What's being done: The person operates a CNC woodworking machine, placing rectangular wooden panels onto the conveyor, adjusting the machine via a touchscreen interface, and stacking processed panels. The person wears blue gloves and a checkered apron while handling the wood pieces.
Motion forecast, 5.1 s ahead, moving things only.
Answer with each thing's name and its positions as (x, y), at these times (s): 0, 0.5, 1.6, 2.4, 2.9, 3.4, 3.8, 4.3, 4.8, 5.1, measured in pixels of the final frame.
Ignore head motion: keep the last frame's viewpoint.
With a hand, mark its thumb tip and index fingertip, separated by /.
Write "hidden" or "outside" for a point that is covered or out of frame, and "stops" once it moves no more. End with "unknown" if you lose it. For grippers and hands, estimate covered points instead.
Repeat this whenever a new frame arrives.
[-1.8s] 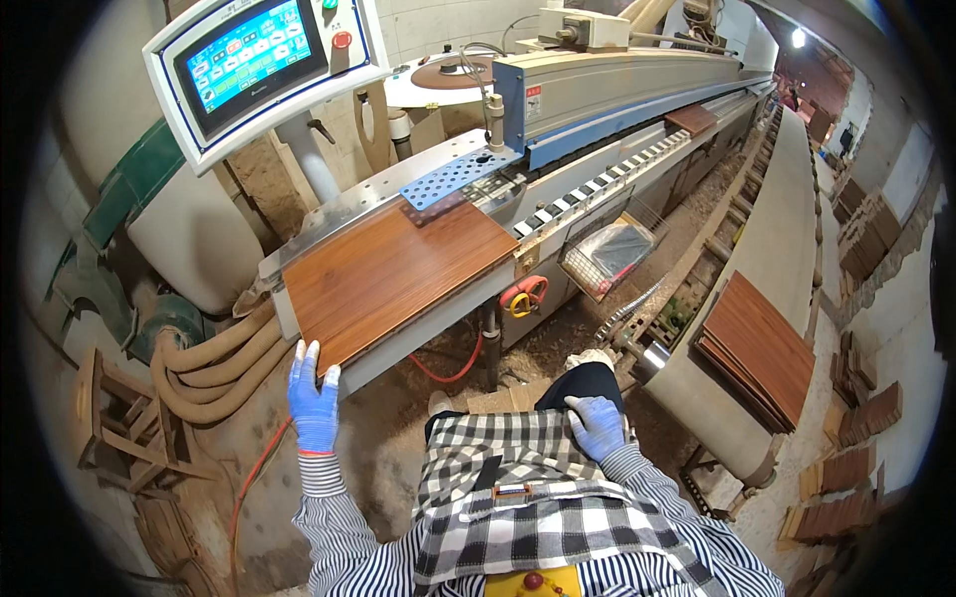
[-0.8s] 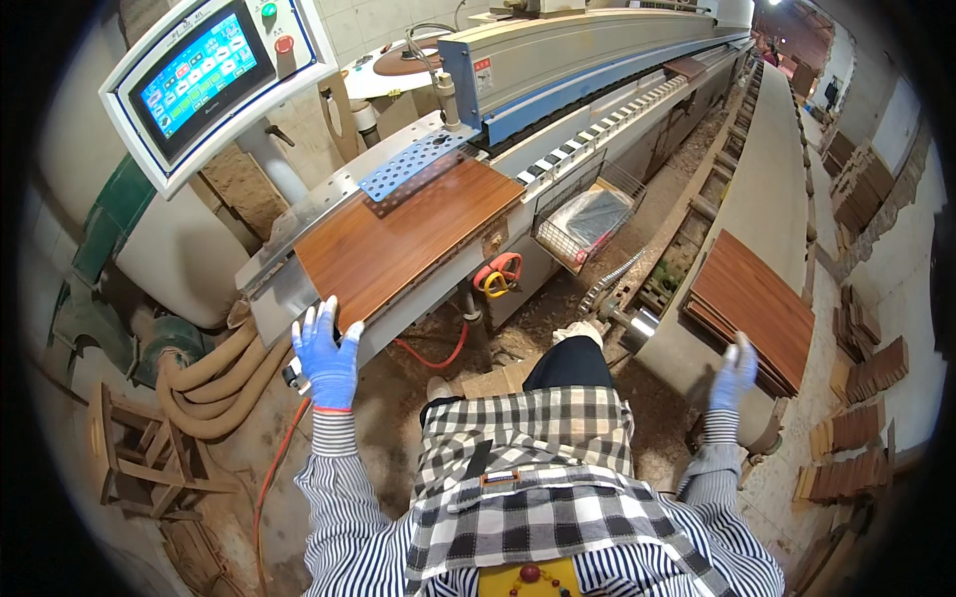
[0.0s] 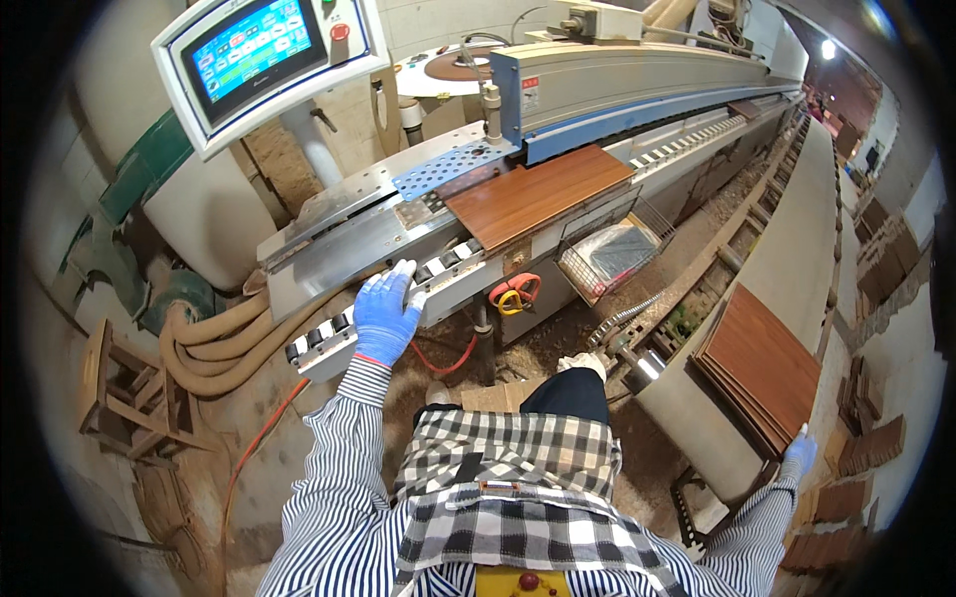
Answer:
brown wood-grain panel: (766, 363) (759, 363) (574, 300) (411, 258) (424, 250) (428, 252) (423, 257) (405, 258) (443, 230) (482, 212)
brown wood-grain panel: hidden hidden (764, 366) (764, 366) (777, 368) (765, 390) (756, 389) stops
left hand: (420, 295)/(411, 263) (397, 286)/(394, 260) (440, 392)/(414, 327) (345, 325)/(324, 297) (340, 325)/(321, 295) (338, 318)/(319, 291) (327, 316)/(309, 289) (326, 342)/(315, 317) (393, 305)/(376, 273) (435, 283)/(418, 250)
right hand: (805, 424)/(808, 437) (807, 420)/(802, 440) (702, 361)/(687, 347) (684, 324)/(693, 308) (710, 323)/(718, 315) (692, 394)/(700, 382) (736, 435)/(721, 436) (756, 458)/(740, 456) (766, 461)/(752, 460) (764, 460)/(755, 458)

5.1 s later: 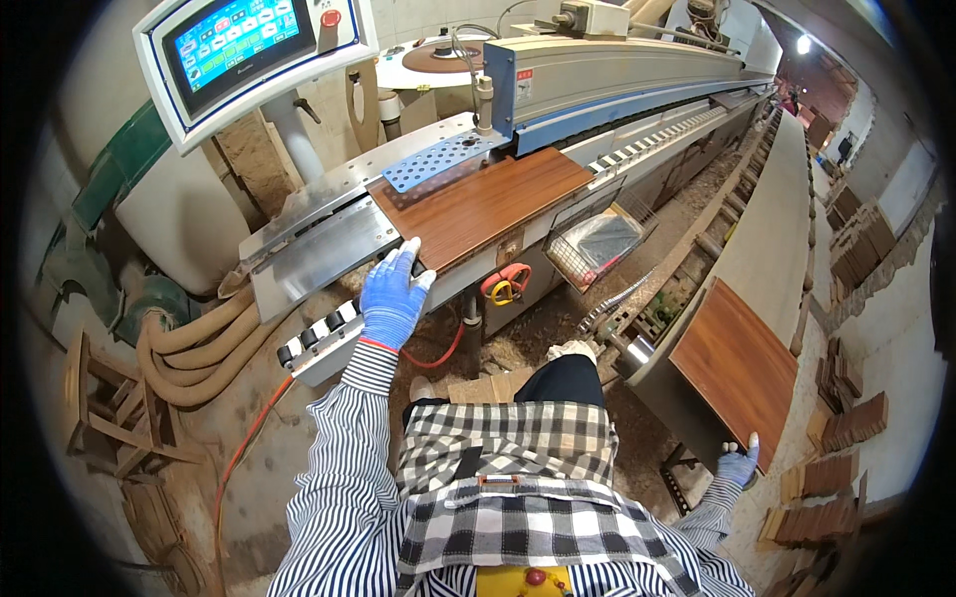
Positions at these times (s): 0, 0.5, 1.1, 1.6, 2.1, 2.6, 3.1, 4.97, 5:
brown wood-grain panel: (484, 201) (718, 114) stops
brown wood-grain panel: (738, 367) (536, 309) (403, 255) (427, 252) (421, 245) (411, 243) (390, 253) (700, 110) (700, 110)
brown wood-grain panel: hidden (742, 353) (742, 353) (756, 352) (762, 359) (747, 361) (732, 367) (597, 326) (570, 323)
left hand: (430, 276)/(412, 243) (441, 413)/(408, 347) (334, 338)/(310, 306) (326, 324)/(300, 293) (329, 330)/(299, 298) (334, 331)/(298, 299) (315, 350)/(300, 319) (452, 375)/(427, 318) (452, 390)/(425, 329)
right hand: (755, 435)/(746, 434) (625, 355)/(607, 347) (558, 333)/(555, 316) (688, 347)/(688, 331) (668, 395)/(678, 384) (732, 404)/(724, 406) (735, 419)/(716, 416) (684, 370)/(674, 352) (664, 360)/(654, 342)

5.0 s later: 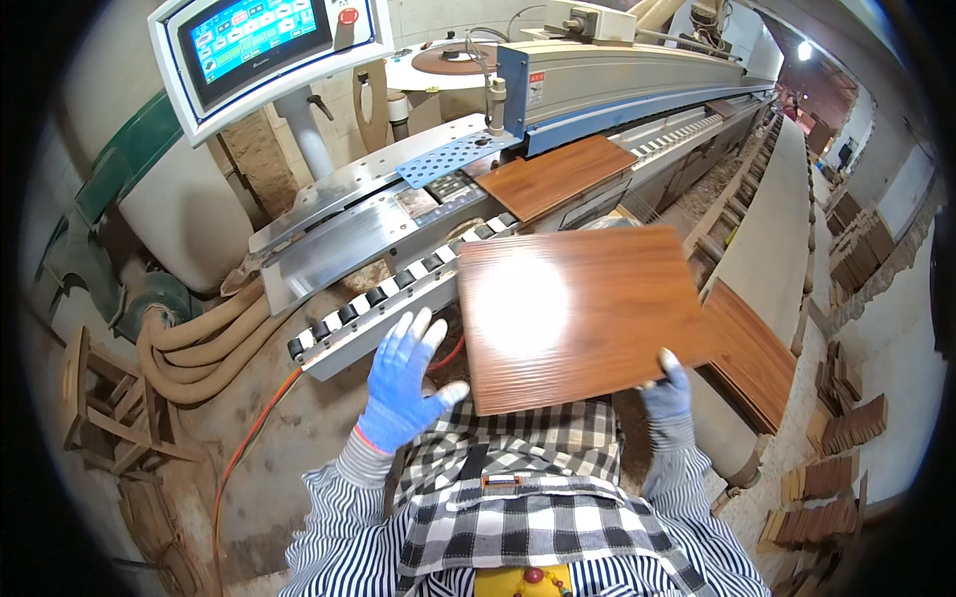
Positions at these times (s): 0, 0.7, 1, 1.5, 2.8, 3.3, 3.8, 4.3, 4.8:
brown wood-grain panel: (580, 316) (392, 252) (400, 246) (399, 245) (399, 244) (428, 233) (486, 205) (590, 154) (590, 154)
brown wood-grain panel: (753, 351) (753, 351) (748, 347) (745, 345) (720, 359) (718, 363) (723, 359) (656, 320) (425, 294)
left hand: (464, 383)/(438, 323) (352, 333)/(321, 298) (351, 327)/(308, 301) (349, 330)/(309, 304) (320, 345)/(307, 318) (349, 328)/(331, 298) (426, 279)/(411, 248) (457, 333)/(436, 284) (380, 396)/(342, 355)
right hand: (668, 355)/(659, 338) (607, 325)/(607, 306) (686, 348)/(688, 320) (680, 367)/(687, 352) (721, 394)/(706, 399) (741, 411)/(721, 410) (747, 413)/(736, 410) (706, 391)/(698, 382) (518, 310)/(503, 310)

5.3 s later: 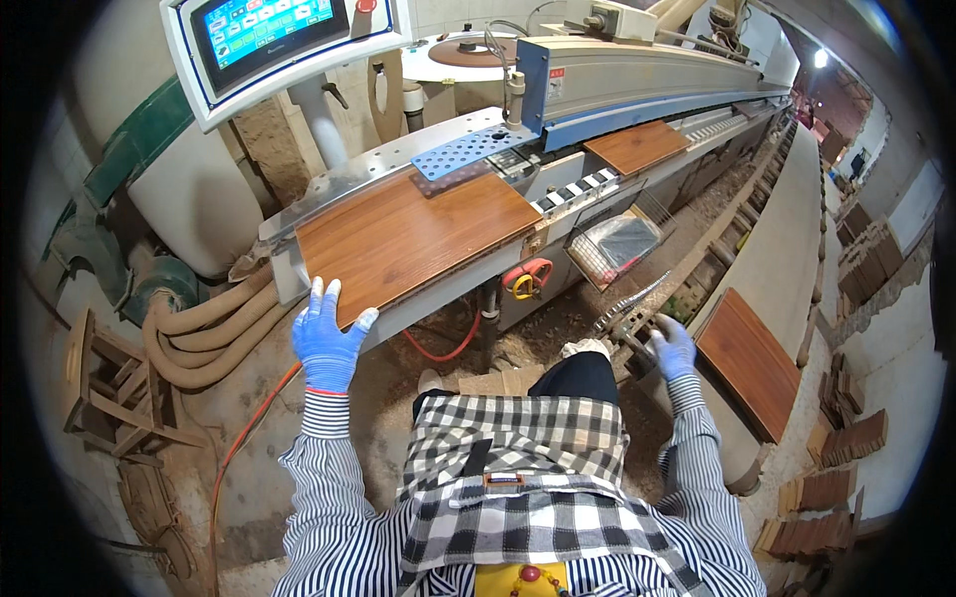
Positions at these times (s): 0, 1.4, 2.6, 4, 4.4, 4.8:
brown wood-grain panel: (414, 239) (420, 235) (439, 231) (725, 127) stops
brown wood-grain panel: (750, 360) (738, 371) (737, 374) (490, 293) (401, 252) (414, 235)
left hand: (371, 316)/(331, 287) (367, 317)/(329, 287) (351, 323)/(331, 291) (444, 401)/(414, 345) (366, 339)/(337, 306) (349, 308)/(320, 276)
right hand: (651, 333)/(658, 315) (730, 403)/(718, 404) (741, 419)/(723, 411) (585, 325)/(575, 320) (564, 307)/(555, 292) (689, 353)/(696, 328)

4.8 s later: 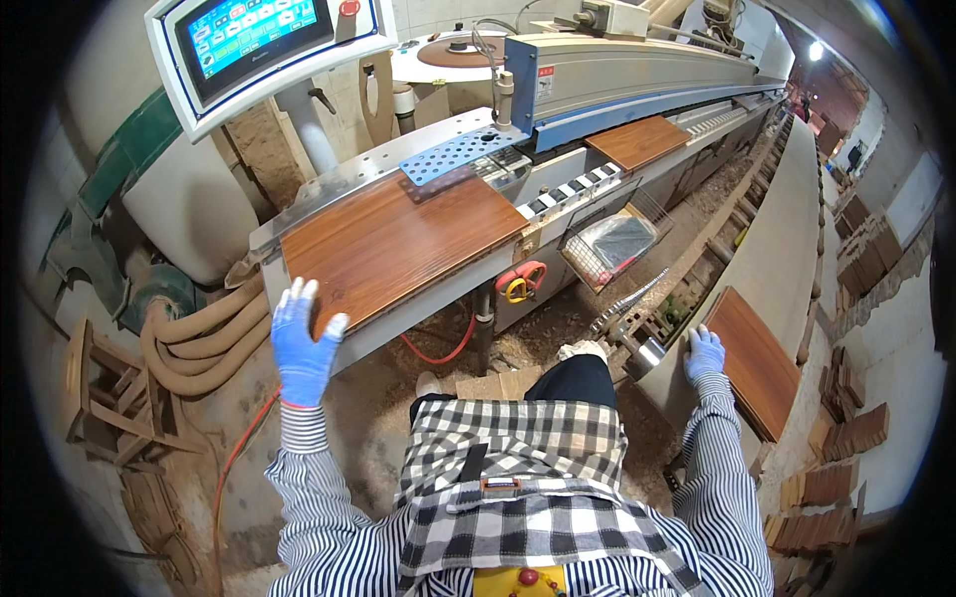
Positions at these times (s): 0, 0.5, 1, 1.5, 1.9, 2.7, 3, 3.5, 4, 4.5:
brown wood-grain panel: (400, 245) (428, 247) (435, 253) (428, 259) (433, 263) (466, 240) (491, 217) (741, 129) stops
brown wood-grain panel: (754, 357) (755, 358) (756, 361) (750, 365) (737, 375) (738, 377) (736, 377) (720, 379) (486, 324) (407, 257)
left hand: (340, 318)/(310, 286) (340, 337)/(311, 307) (339, 337)/(309, 308) (341, 336)/(311, 305) (323, 342)/(305, 313) (350, 328)/(328, 295) (406, 294)/(383, 259) (424, 304)/(408, 267) (435, 416)/(400, 360) (355, 338)/(324, 307)
right hand: (687, 352)/(694, 327) (699, 357)/(700, 340) (684, 381)/(688, 372) (742, 400)/(729, 404) (733, 410)/(720, 408) (745, 423)/(729, 416) (751, 425)/(738, 421) (735, 436)/(731, 429) (580, 330)/(568, 324) (586, 319)/(585, 306)

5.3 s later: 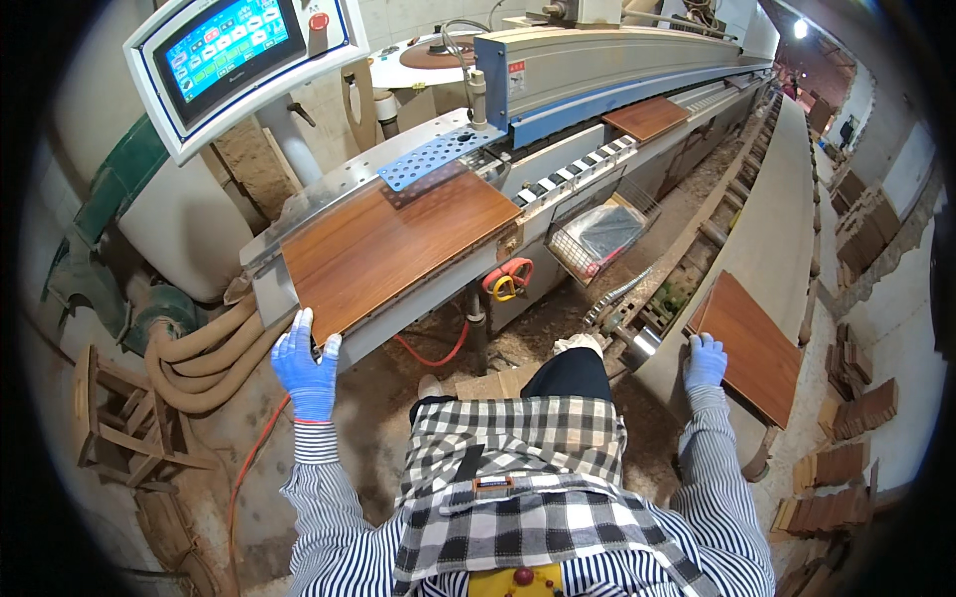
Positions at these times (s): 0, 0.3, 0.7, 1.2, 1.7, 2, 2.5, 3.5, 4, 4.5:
brown wood-grain panel: (397, 246) (395, 244) (392, 248) (386, 253) (396, 250) (418, 234) (475, 203) (554, 151) stops
brown wood-grain panel: (750, 343) (746, 347) (737, 358) (733, 360) (731, 360) (731, 361) (729, 361) (308, 340) (353, 268) (388, 255)
left hand: (336, 339)/(306, 313) (337, 337)/(306, 312) (336, 339)/(306, 312) (329, 342)/(308, 314) (330, 340)/(311, 310) (352, 323)/(334, 293) (420, 280)/(402, 245) (359, 390)/(327, 355) (340, 338)/(303, 311) (334, 339)/(297, 311)
right hand: (689, 357)/(693, 340) (710, 375)/(702, 378) (731, 387)/(718, 389) (733, 395)/(718, 393) (733, 395)/(717, 392) (741, 402)/(726, 398) (748, 414)/(737, 411) (498, 293)/(486, 295) (648, 328)/(654, 311) (697, 333)/(691, 314)

